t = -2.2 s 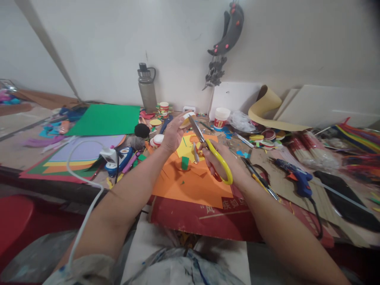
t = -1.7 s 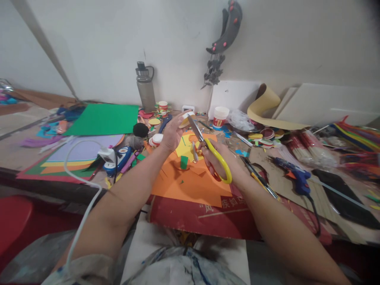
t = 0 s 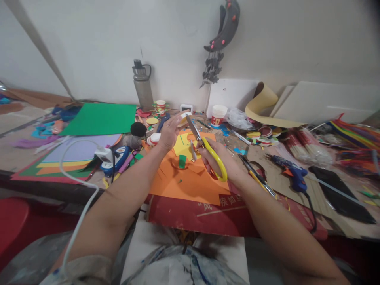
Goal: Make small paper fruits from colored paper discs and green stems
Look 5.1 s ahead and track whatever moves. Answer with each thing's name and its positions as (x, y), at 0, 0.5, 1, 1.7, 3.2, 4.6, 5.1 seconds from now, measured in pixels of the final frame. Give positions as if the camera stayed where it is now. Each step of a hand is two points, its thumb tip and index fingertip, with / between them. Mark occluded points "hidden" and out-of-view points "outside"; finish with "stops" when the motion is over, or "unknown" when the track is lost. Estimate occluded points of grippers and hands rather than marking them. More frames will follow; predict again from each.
shallow white paper cup base with yellow lining: (183, 120) (184, 120) (184, 119) (178, 118) (178, 125) (180, 128) (181, 129)
left hand: (182, 116)/(187, 113) (183, 116)/(188, 113) (183, 116)/(188, 112) (175, 109)/(179, 112) (172, 105)/(178, 115) (181, 107)/(182, 120) (184, 111)/(183, 121)
right hand: (196, 149)/(196, 150) (198, 149)/(196, 150) (198, 149)/(197, 151) (197, 148)/(195, 147) (212, 147)/(207, 134) (209, 146)/(207, 136) (213, 146)/(209, 137)

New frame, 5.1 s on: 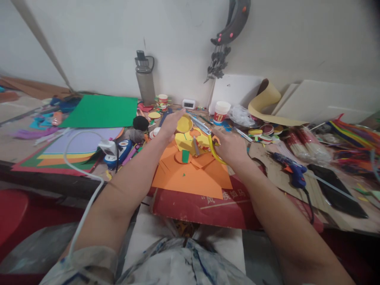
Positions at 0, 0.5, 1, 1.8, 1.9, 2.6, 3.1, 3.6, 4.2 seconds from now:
scissors with yellow and red handles: (210, 133) (209, 134) (220, 128) (226, 122) (224, 123) (209, 135) (209, 136) stops
shallow white paper cup base with yellow lining: (184, 123) (184, 124) (189, 122) (201, 120) (200, 118) (189, 108) (189, 108) (189, 109) (188, 111)
left hand: (188, 105)/(186, 116) (189, 106)/(187, 115) (189, 102)/(194, 114) (205, 119)/(206, 115) (203, 116)/(203, 112) (192, 103)/(192, 102) (189, 109)/(192, 103) stops
right hand: (216, 141)/(212, 133) (215, 142)/(211, 136) (212, 133)/(210, 126) (213, 127)/(214, 117) (210, 128)/(211, 121) (199, 138)/(203, 144) (200, 138)/(204, 144) (200, 138)/(202, 144) (202, 142)/(202, 145)

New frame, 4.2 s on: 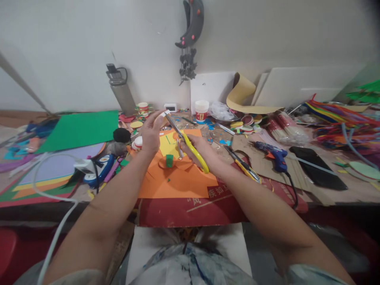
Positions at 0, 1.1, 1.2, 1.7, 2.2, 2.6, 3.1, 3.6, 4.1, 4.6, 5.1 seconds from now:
scissors with yellow and red handles: (185, 139) (185, 139) (185, 138) (193, 131) (192, 134) (192, 133) (192, 134) (192, 133) (193, 134) (193, 134) (196, 131)
shallow white paper cup base with yellow lining: (163, 118) (162, 119) (160, 118) (159, 124) (159, 123) (161, 124) (161, 124) (163, 127) (163, 128) (163, 128) (161, 126)
left hand: (162, 116)/(165, 111) (163, 116)/(166, 111) (159, 114)/(163, 110) (153, 109)/(162, 115) (153, 108)/(163, 115) (155, 108)/(162, 116) (157, 109)/(164, 115) (163, 113)/(167, 119) (164, 113)/(167, 120) (163, 109)/(168, 118) (160, 109)/(167, 116)
right hand: (181, 145)/(181, 149) (180, 143)/(181, 148) (179, 144)/(181, 147) (197, 142)/(192, 129) (192, 143)/(191, 133) (196, 141)/(192, 133) (196, 140)/(193, 132) (198, 139)/(195, 132) (201, 139)/(194, 131) (202, 141)/(194, 132) (198, 139)/(193, 132)

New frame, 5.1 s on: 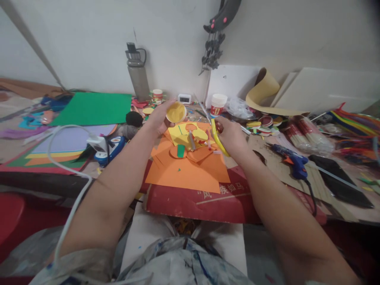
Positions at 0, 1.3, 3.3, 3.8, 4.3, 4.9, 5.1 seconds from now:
scissors with yellow and red handles: (212, 123) (218, 115) (210, 118) (209, 124) (207, 129) (204, 133) (204, 133)
shallow white paper cup base with yellow lining: (176, 112) (196, 114) (183, 112) (185, 111) (182, 111) (182, 113) (183, 114)
left hand: (178, 94)/(183, 103) (191, 95)/(202, 104) (175, 95)/(187, 97) (176, 97)/(186, 96) (174, 96)/(185, 97) (177, 97)/(188, 96) (180, 98)/(189, 97)
right hand: (213, 131)/(208, 123) (201, 117)/(209, 110) (198, 125)/(200, 118) unknown

